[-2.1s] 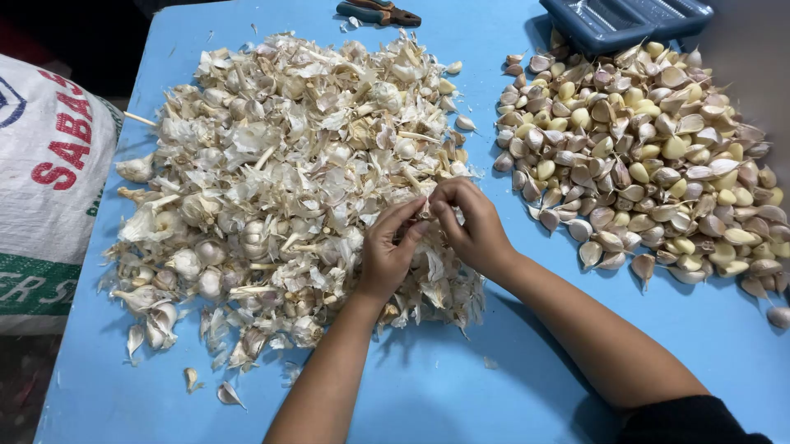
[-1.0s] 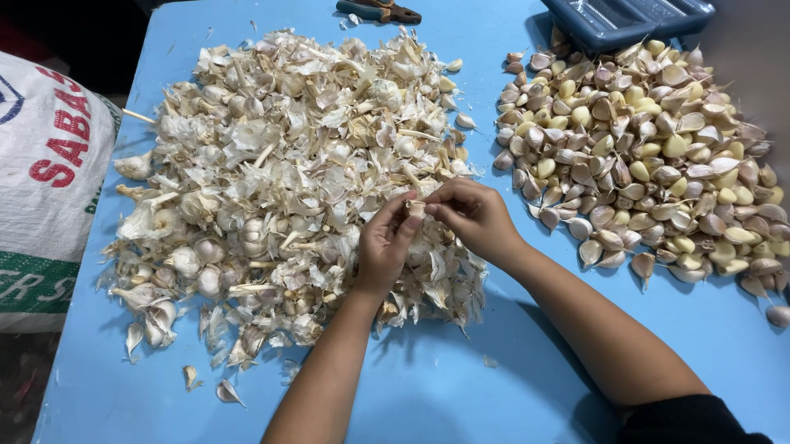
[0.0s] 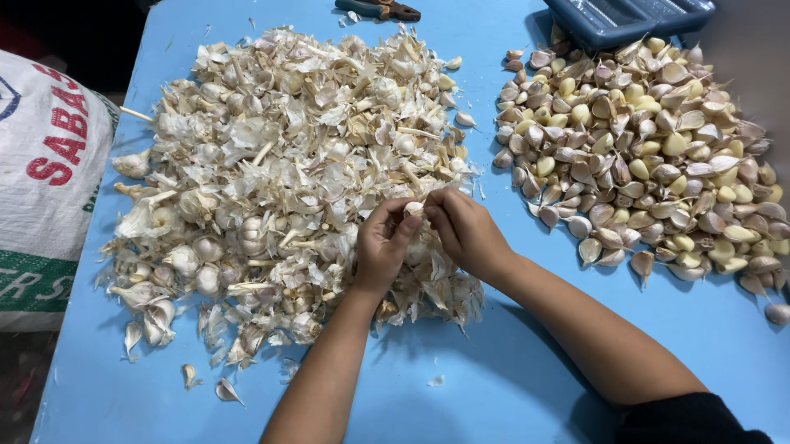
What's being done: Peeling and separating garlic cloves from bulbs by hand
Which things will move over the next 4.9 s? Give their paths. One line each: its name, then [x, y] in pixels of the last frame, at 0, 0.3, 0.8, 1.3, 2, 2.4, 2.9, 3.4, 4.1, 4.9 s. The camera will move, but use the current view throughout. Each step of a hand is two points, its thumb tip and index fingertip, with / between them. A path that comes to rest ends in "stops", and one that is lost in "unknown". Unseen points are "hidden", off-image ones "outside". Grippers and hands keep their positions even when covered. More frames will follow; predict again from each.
left hand: [415, 219]/[416, 201] [425, 219]/[422, 196] [410, 213]/[408, 189] [402, 208]/[410, 191] [424, 218]/[418, 200] [426, 218]/[418, 198] [426, 218]/[416, 203] [426, 219]/[420, 206] [430, 225]/[413, 203] [394, 207]/[398, 184]
right hand: [432, 206]/[427, 210] [442, 195]/[434, 199] [425, 208]/[422, 202] [454, 180]/[447, 179] [426, 205]/[419, 202] [431, 202]/[425, 203] [433, 205]/[423, 203] [443, 199]/[435, 199] [435, 202]/[428, 202] [439, 196]/[429, 189]

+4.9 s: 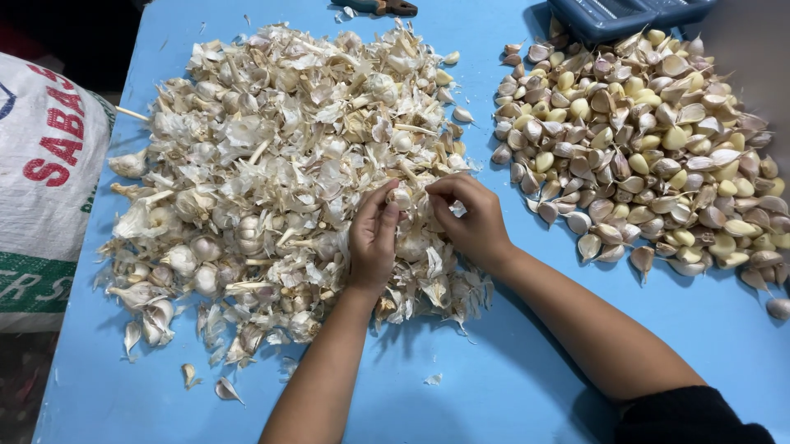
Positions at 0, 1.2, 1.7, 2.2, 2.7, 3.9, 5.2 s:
pale garlic clove: [400, 199] [414, 206] [412, 203] [415, 203] [416, 203] [407, 209] [411, 208]
left hand: [391, 206]/[395, 182] [415, 213]/[410, 199] [411, 212]/[410, 192] [419, 215]/[413, 193] [418, 215]/[413, 195] [398, 205]/[393, 203] [417, 219]/[411, 200]
right hand: [436, 193]/[426, 187] [429, 203]/[420, 201] [424, 205]/[419, 203] [429, 197]/[422, 194] [428, 197]/[422, 194] [419, 211]/[408, 193] [428, 196]/[422, 201]

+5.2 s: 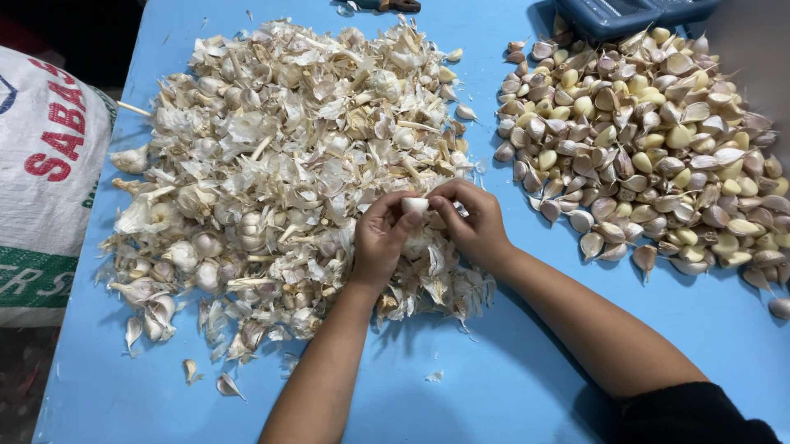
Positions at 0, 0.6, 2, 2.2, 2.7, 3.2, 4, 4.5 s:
small cream garlic clove: hidden hidden hidden hidden hidden [453, 223] [417, 200] [401, 205]
left hand: [420, 216]/[415, 197] [395, 204]/[407, 206] [426, 215]/[422, 210] [427, 214]/[423, 211] [422, 212]/[420, 209] [415, 207]/[413, 206] [412, 205]/[413, 201] [385, 210]/[394, 194]
right hand: [432, 193]/[426, 198] [430, 201]/[425, 201] [543, 193]/[543, 199] [536, 195]/[539, 205] [469, 224]/[467, 223] [448, 236]/[452, 219] [431, 202]/[421, 192] [438, 199]/[423, 183]

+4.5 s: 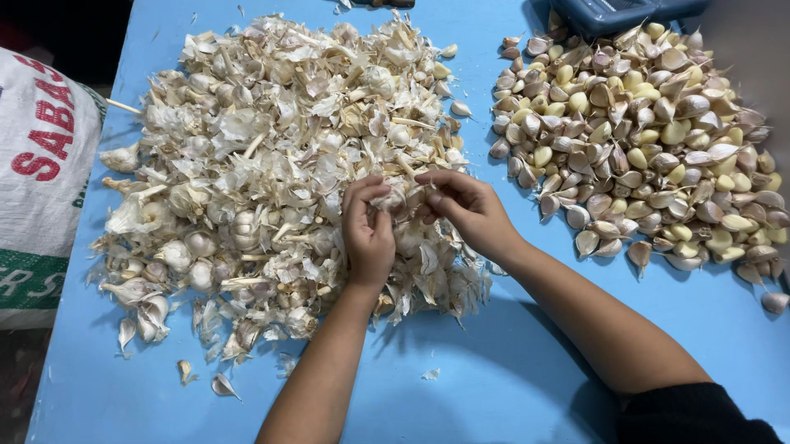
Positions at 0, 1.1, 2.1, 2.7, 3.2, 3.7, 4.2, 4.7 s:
small cream garlic clove: [395, 201] [401, 194] [407, 200] [412, 204] stops
left hand: [379, 206]/[388, 191] [395, 200]/[398, 195] [410, 216]/[404, 197] [419, 212]/[411, 201] [419, 212]/[413, 198] [412, 207]/[413, 191] [420, 208]/[411, 192] [423, 210]/[411, 200]
right hand: [432, 195]/[418, 179] [427, 200]/[412, 182] [418, 211]/[417, 198] [428, 202]/[423, 202] [432, 196]/[427, 201] [435, 189]/[425, 186] [426, 197]/[422, 190] [430, 196]/[432, 203]

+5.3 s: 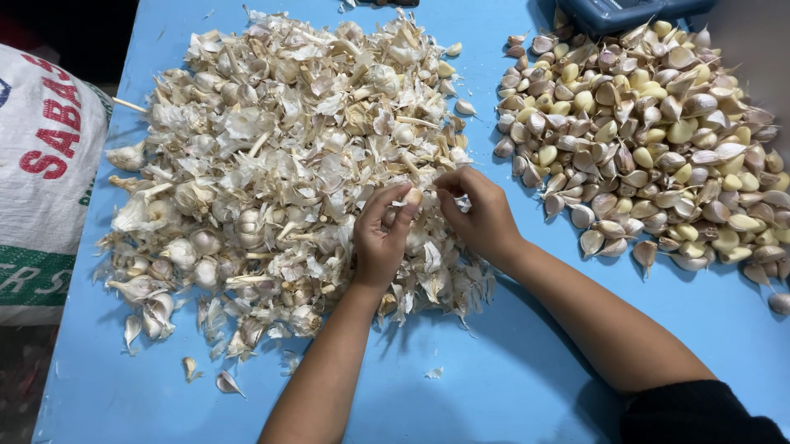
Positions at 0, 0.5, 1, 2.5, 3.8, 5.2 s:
left hand: [414, 203]/[410, 188] [411, 206]/[410, 194] [404, 200]/[409, 208] [429, 212]/[423, 191] [418, 207]/[413, 192] [421, 209]/[417, 193]
right hand: [443, 190]/[439, 190] [426, 202]/[422, 189] [422, 207]/[413, 195] [427, 200]/[429, 200] [426, 199]/[421, 197] [434, 198]/[431, 202]

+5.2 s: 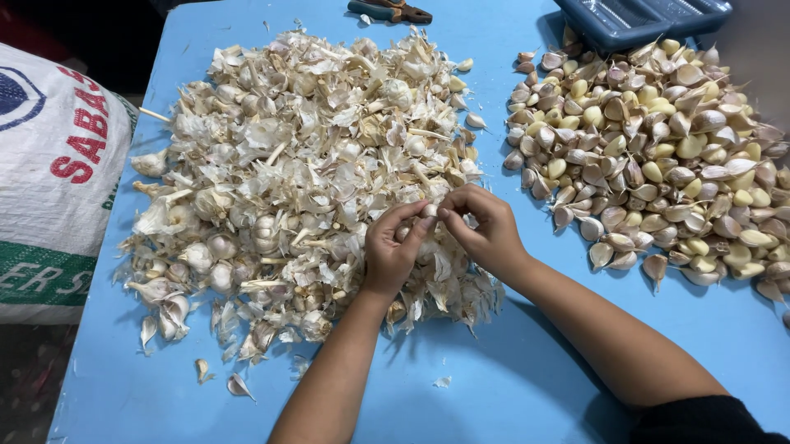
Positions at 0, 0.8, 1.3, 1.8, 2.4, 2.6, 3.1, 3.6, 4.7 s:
small tan garlic clove: [402, 233] [396, 230] [399, 231] [399, 231] [399, 232] [399, 232] [399, 233] hidden [421, 198]
left hand: [433, 218]/[429, 203] [425, 211]/[426, 205] [421, 211]/[427, 201] [419, 210]/[429, 206] [412, 209]/[428, 209] [409, 208]/[426, 214] [420, 209]/[426, 213] [412, 206]/[424, 212] [425, 214]/[412, 202]
right hand: [445, 207]/[442, 211] [434, 213]/[428, 201] [438, 206]/[427, 191] [436, 211]/[427, 198] [434, 215]/[427, 201] [432, 218]/[428, 204] [434, 216]/[429, 204] [447, 202]/[433, 190] [728, 105]/[735, 79]

